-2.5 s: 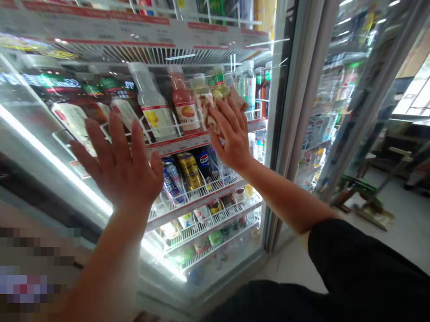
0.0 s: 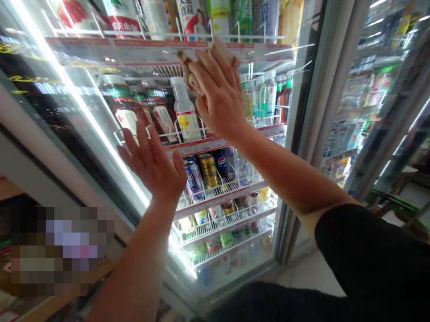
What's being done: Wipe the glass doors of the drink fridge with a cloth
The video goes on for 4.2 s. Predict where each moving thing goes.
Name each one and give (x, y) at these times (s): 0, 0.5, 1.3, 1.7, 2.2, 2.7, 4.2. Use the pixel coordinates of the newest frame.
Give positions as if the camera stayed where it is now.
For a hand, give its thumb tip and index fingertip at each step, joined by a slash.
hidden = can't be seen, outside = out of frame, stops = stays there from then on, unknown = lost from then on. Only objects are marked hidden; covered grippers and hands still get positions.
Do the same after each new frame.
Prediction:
crumpled beige cloth: (208, 70) (222, 59) (232, 112) (250, 109) (260, 102) (268, 91) (270, 127)
right hand: (202, 95)/(182, 68) (210, 83)/(195, 58) (227, 132)/(214, 112) (239, 128)/(231, 108) (248, 121)/(242, 98) (255, 112)/(251, 91) (260, 142)/(259, 121)

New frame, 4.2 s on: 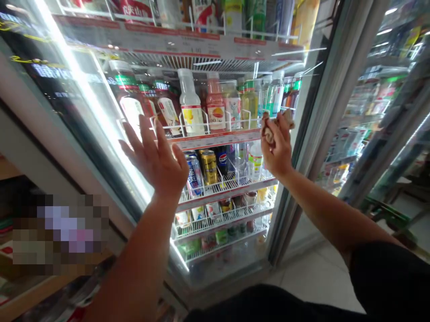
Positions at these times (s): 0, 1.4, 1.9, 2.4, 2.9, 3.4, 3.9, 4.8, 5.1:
crumpled beige cloth: (276, 127) (264, 92) (246, 100) (223, 105) (199, 146) (169, 92) (185, 107) (156, 88) (213, 122)
left hand: (181, 145)/(159, 121) (180, 147)/(160, 122) (179, 147)/(160, 122) (179, 147)/(161, 122) (208, 172)/(218, 158) (189, 129)/(196, 100) (195, 136)/(204, 108) (175, 120)/(176, 83) (217, 143)/(230, 123)
right hand: (264, 141)/(266, 121) (251, 110)/(250, 86) (234, 119)/(228, 94) (216, 127)/(204, 103) (223, 154)/(230, 120) (239, 154)/(241, 130) (240, 154)/(246, 131) (247, 149)/(258, 124) (263, 146)/(270, 122)

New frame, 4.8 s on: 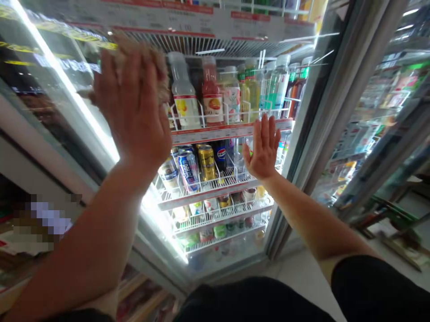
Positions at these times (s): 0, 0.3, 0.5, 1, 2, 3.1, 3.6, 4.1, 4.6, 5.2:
crumpled beige cloth: (134, 72) (205, 113) (190, 76) (223, 63) (230, 130) (179, 123) (151, 126) (120, 152) (110, 170) (177, 192)
left hand: (162, 111)/(157, 65) (210, 137)/(225, 115) (207, 115)/(220, 82) (240, 96)/(249, 64) (234, 143)/(243, 131) (196, 149)/(198, 125) (178, 151)/(167, 127) (149, 172)/(140, 150) (139, 186)/(127, 166) (192, 198)/(189, 186)
right hand: (245, 145)/(257, 117) (262, 141)/(271, 114) (269, 142)/(283, 119) (271, 144)/(284, 122) (271, 145)/(280, 122) (270, 145)/(277, 122) stops

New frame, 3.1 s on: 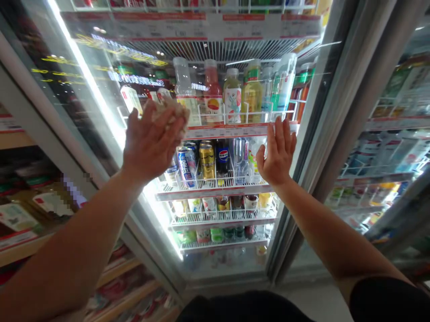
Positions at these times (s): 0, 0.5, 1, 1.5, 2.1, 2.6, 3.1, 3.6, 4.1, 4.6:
crumpled beige cloth: (165, 118) (142, 120) (117, 140) (111, 155) (164, 183) (210, 183) (217, 174) (204, 120) (201, 45) hidden
left hand: (182, 144)/(184, 121) (165, 144)/(159, 122) (142, 161)/(135, 141) (135, 173)/(124, 153) (180, 193)/(172, 178) (212, 193)/(219, 178) (219, 182)/(233, 168) (210, 142)/(220, 120) (208, 80)/(218, 45) (170, 48)/outside

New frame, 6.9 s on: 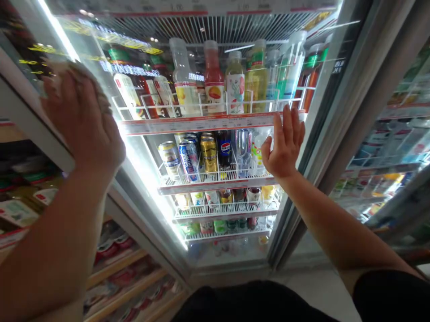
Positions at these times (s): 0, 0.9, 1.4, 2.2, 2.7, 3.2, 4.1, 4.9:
crumpled beige cloth: (77, 85) (168, 139) (212, 155) (161, 155) (149, 160) (150, 174) (120, 169) (131, 167)
left hand: (114, 118)/(85, 83) (187, 159)/(185, 138) (213, 175)/(228, 159) (177, 174)/(178, 155) (168, 178)/(165, 159) (167, 187)/(164, 173) (140, 183)/(134, 168) (147, 182)/(144, 164)
right hand: (269, 141)/(273, 113) (270, 141)/(274, 112) (270, 141)/(274, 113) (268, 141)/(273, 112) (269, 140)/(273, 112) (270, 141)/(275, 114) (245, 183)/(253, 167) (246, 183)/(254, 166)

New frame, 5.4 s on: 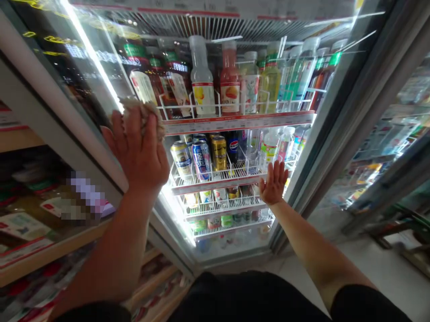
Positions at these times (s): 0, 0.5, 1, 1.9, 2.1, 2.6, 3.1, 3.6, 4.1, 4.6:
crumpled beige cloth: (141, 118) (139, 77) (167, 80) (182, 91) (224, 127) (221, 146) (223, 134) (222, 112) (230, 60) (237, 48)
left hand: (163, 146)/(155, 120) (163, 113)/(150, 77) (191, 116)/(188, 83) (206, 122)/(201, 92) (248, 157)/(245, 126) (185, 141)/(174, 111) (182, 141)/(169, 112) stops
right hand: (260, 179)/(269, 164) (260, 180)/(268, 164) (259, 180)/(267, 163) (264, 142)/(272, 117) (268, 143)/(275, 117) (223, 159)/(207, 146) (213, 150)/(202, 135) (221, 129)/(204, 95) (216, 90)/(198, 66) (218, 76)/(199, 48)

